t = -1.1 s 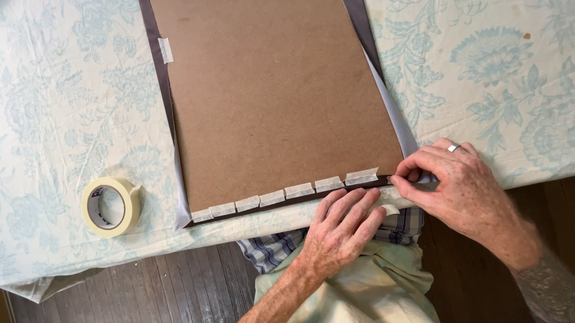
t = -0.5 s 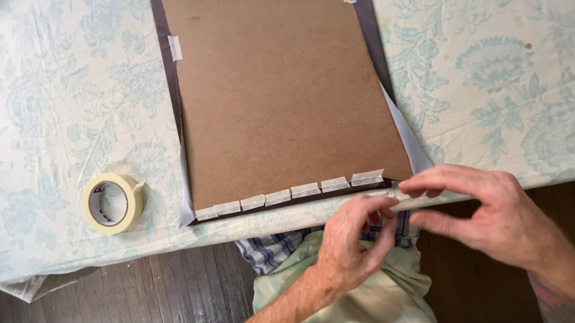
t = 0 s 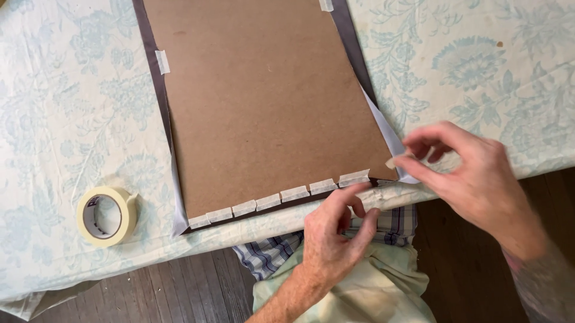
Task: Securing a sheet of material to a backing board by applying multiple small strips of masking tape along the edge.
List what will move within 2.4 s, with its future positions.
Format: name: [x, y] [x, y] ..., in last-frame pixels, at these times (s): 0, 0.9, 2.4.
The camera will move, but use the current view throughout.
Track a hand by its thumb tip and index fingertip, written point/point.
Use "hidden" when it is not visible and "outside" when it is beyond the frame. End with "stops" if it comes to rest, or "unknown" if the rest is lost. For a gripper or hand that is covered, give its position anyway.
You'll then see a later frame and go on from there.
small strip of masking tape: [392, 163] [363, 138] [364, 138]
left hand: [374, 210]/[368, 188] [351, 204]/[347, 200] [354, 209]/[359, 189]
right hand: [398, 169]/[405, 150] [372, 148]/[375, 128] [368, 176]/[375, 174]

